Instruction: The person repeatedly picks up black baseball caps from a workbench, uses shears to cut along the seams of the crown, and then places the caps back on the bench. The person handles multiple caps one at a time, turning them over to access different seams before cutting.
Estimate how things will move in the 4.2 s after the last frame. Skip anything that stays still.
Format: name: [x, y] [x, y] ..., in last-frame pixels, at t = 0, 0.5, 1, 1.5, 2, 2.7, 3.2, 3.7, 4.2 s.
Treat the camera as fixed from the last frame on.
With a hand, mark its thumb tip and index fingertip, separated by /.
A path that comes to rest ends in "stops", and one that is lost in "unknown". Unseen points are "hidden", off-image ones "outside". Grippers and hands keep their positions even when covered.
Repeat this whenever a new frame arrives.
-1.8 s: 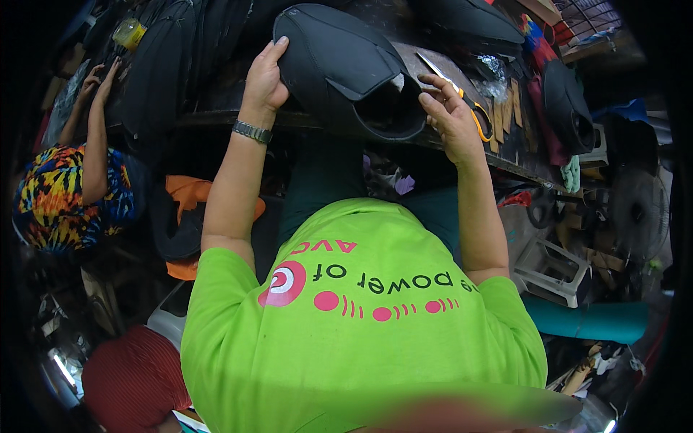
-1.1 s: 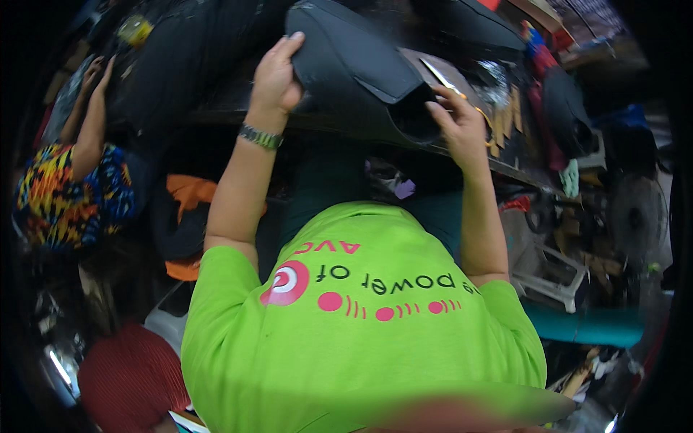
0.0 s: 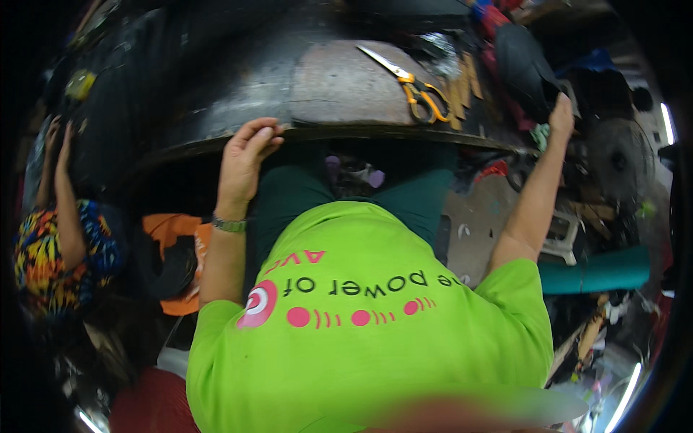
black cap with teal lining: hidden hidden hidden outside outside [306, 74] [305, 71] [311, 97] [272, 101]
orange and black shears: [407, 80] [407, 80] [407, 80] [407, 80] [407, 80] [407, 80] [408, 84] [408, 88] [396, 91]
left hand: [265, 130]/[273, 121] [150, 62]/[152, 50] outside outside unknown
right hand: [561, 92]/[563, 97] [410, 93]/[417, 79] [407, 93]/[416, 83] [418, 109]/[429, 95] [424, 103]/[430, 96] [425, 104]/[432, 99] [428, 108]/[433, 102] [424, 118]/[437, 108] [411, 125]/[425, 112]

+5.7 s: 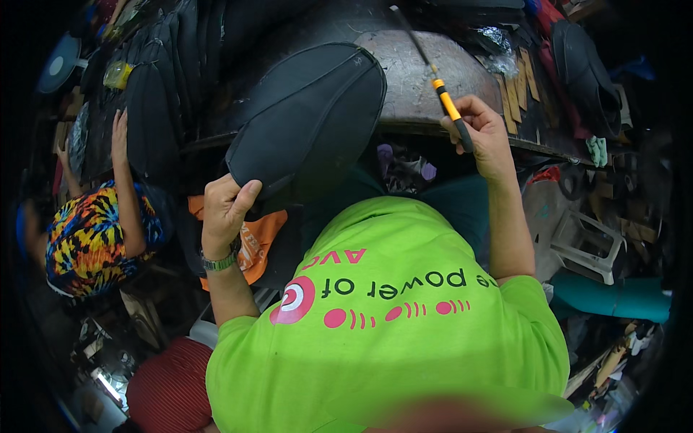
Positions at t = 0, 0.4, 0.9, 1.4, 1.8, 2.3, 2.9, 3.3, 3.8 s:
black cap with teal lining: [310, 121] [297, 114] [279, 109] [295, 110] [299, 112] [309, 124] [348, 107] [347, 105] [340, 102]
orange and black shears: [439, 86] [424, 93] [403, 111] [394, 103] [400, 99] [447, 77] [469, 98] [496, 100] [480, 91]
left hand: [258, 181]/[253, 193] [249, 168]/[253, 193] [240, 163]/[251, 189] [251, 162]/[264, 191] [256, 159]/[268, 190] [287, 199]/[276, 166] [266, 108]/[276, 110] [264, 110]/[277, 107] [265, 114]/[276, 113]
right hand: [439, 124]/[447, 114] [429, 138]/[445, 113] [418, 152]/[430, 129] [401, 145]/[416, 131] [413, 140]/[430, 123] [442, 114]/[449, 109] [494, 130]/[500, 109] [520, 128]/[525, 105] [501, 123]/[510, 102]

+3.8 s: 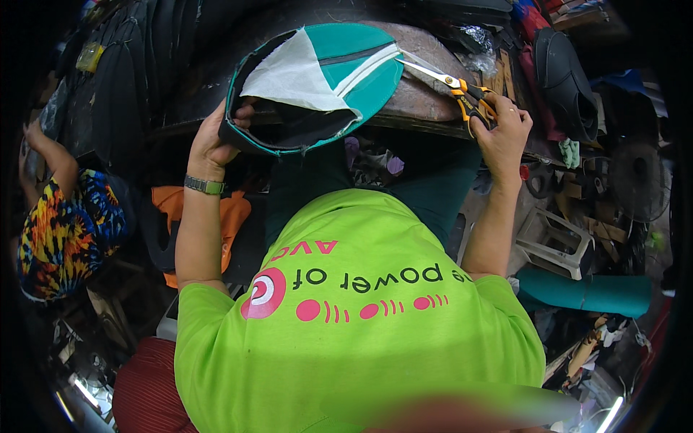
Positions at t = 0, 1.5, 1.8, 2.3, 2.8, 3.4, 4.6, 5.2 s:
black cap with teal lining: [312, 89] [309, 89] [310, 86] [319, 95] [317, 89] [317, 99] [287, 69] [287, 93]
orange and black shears: [457, 86] [448, 70] [439, 61] [448, 69] stops
left hand: [234, 97]/[245, 97] [225, 97]/[241, 98] [229, 98]/[243, 102] [241, 97]/[263, 104] [239, 109]/[255, 111] [236, 108]/[259, 113] [332, 135]/[315, 102] [233, 124]/[261, 141]
right hand: [475, 118]/[486, 98] [464, 92]/[469, 71] [458, 88]/[450, 65] [342, 59]/[352, 48] [369, 43]/[374, 41] [367, 27]/[374, 9] [410, 82]/[413, 54] [323, 176]/[318, 151]

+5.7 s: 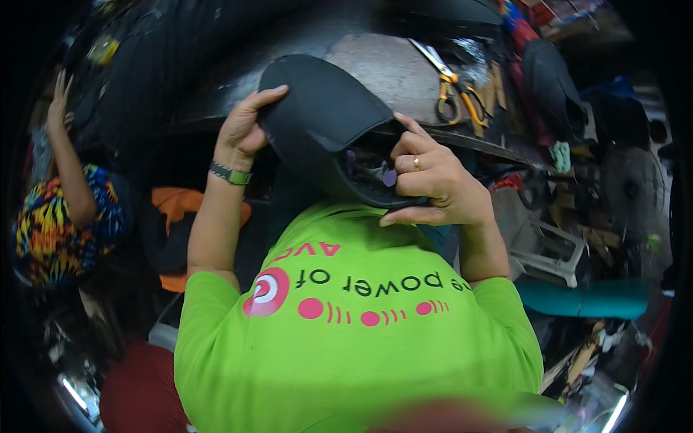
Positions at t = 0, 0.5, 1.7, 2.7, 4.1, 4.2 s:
black cap with teal lining: [334, 128] [403, 62] [555, 89] stops
black cap with teal lining: hidden hidden hidden outside [340, 94] [341, 94]
left hand: [278, 89]/[290, 83] [298, 8]/outside [242, 101]/[255, 85] outside [312, 75]/[298, 63] [316, 73]/[299, 66]
right hand: [393, 224]/[412, 194] [469, 147]/[477, 127] [565, 121]/[587, 121] [456, 104]/[467, 91] [461, 116]/[467, 112] [453, 120]/[459, 113]

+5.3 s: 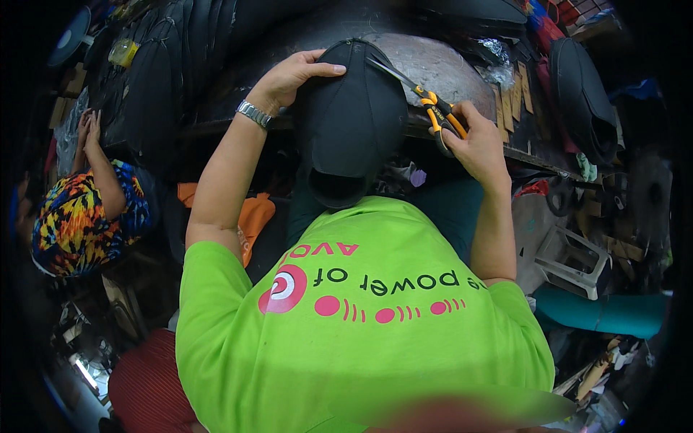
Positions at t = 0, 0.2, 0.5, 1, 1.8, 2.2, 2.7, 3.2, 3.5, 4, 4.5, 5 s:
black cap with teal lining: [350, 119] [352, 123] [351, 130] [350, 128] [350, 127] [330, 125] [334, 133] [338, 155] [307, 129] [339, 95] [353, 100] [400, 135]
orange and black shears: [427, 97] [419, 97] [421, 100] [415, 80] [425, 81] [463, 107] [459, 135] [459, 154] [472, 103] [447, 54] stops
left hand: [343, 69]/[346, 65] [352, 63]/[354, 57] [359, 52]/[360, 50] [350, 36]/[347, 34] [333, 84]/[324, 59] [323, 114]/[334, 94] [325, 137]/[343, 127] [333, 159]/[339, 151] [272, 108]/[259, 91] [285, 56]/[286, 50] [340, 104]/[318, 76] [373, 122]/[365, 95]
right hand: [442, 130]/[456, 118] [439, 131]/[454, 119] [440, 132]/[454, 120] [431, 113]/[446, 99] [441, 114]/[449, 101] [475, 146]/[477, 114] [484, 162]/[478, 137] [489, 180]/[486, 146] [487, 136]/[486, 114] [466, 93]/[476, 71] [456, 87]/[464, 75] [460, 78]/[475, 67]

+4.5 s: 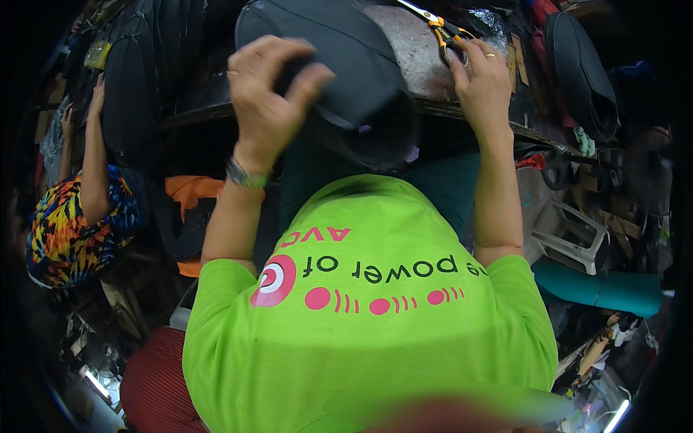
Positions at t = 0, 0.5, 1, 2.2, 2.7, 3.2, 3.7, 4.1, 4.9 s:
black cap with teal lining: [336, 76] [389, 110] [321, 56] [288, 30] [288, 18] [316, 52] [329, 68] [352, 80] [584, 78]
orange and black shears: [437, 23] [437, 23] [437, 23] [410, 45] [437, 40] stops
left hand: [323, 81]/[297, 53] [359, 98]/[349, 70] [249, 4]/outside [288, 54]/[294, 43] [316, 73]/[292, 51] [283, 68]/[289, 61] [228, 88]/[295, 71] [285, 40]/[299, 33] [314, 28]/[323, 17]
right hand: [447, 58]/[455, 46] [451, 49]/[466, 39] [451, 59]/[459, 49] [436, 87]/[444, 59] [455, 66]/[465, 57] [355, 125]/[353, 88] [381, 144]/[390, 129] [414, 168]/[418, 148] [587, 140]/[596, 131]

